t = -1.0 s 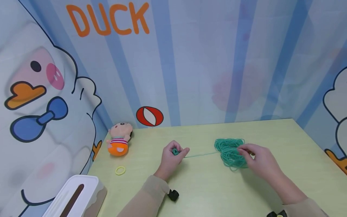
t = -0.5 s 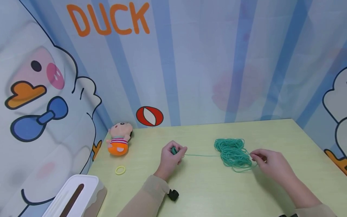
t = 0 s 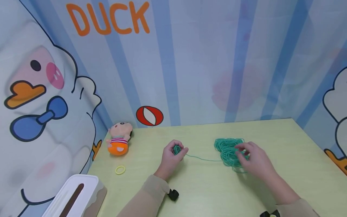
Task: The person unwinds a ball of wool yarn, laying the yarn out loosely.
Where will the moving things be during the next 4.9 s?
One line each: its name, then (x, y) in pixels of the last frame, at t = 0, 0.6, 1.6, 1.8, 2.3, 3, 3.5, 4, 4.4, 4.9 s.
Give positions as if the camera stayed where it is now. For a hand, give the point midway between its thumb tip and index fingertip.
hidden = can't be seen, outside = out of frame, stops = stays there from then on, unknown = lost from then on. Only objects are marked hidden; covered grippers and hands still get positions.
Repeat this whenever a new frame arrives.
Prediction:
small green yarn ball: (177, 149) (179, 149) (175, 151) (175, 150) (176, 151) (177, 151) (178, 149) (177, 147) (181, 147) (188, 147)
right hand: (229, 148) (191, 151) (222, 145) (230, 148) (245, 155) (193, 150) (200, 146) (222, 142) (237, 147) (230, 153)

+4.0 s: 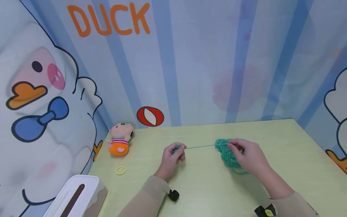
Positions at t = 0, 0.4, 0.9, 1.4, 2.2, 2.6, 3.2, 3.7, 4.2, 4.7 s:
small green yarn ball: (178, 148) (182, 147) (189, 148) (191, 149) (188, 150) (191, 154) (188, 160) (188, 159) (189, 158) (192, 157)
right hand: (223, 143) (238, 148) (230, 154) (191, 150) (223, 143) (239, 145) (235, 154) (195, 149) (210, 145) (233, 144)

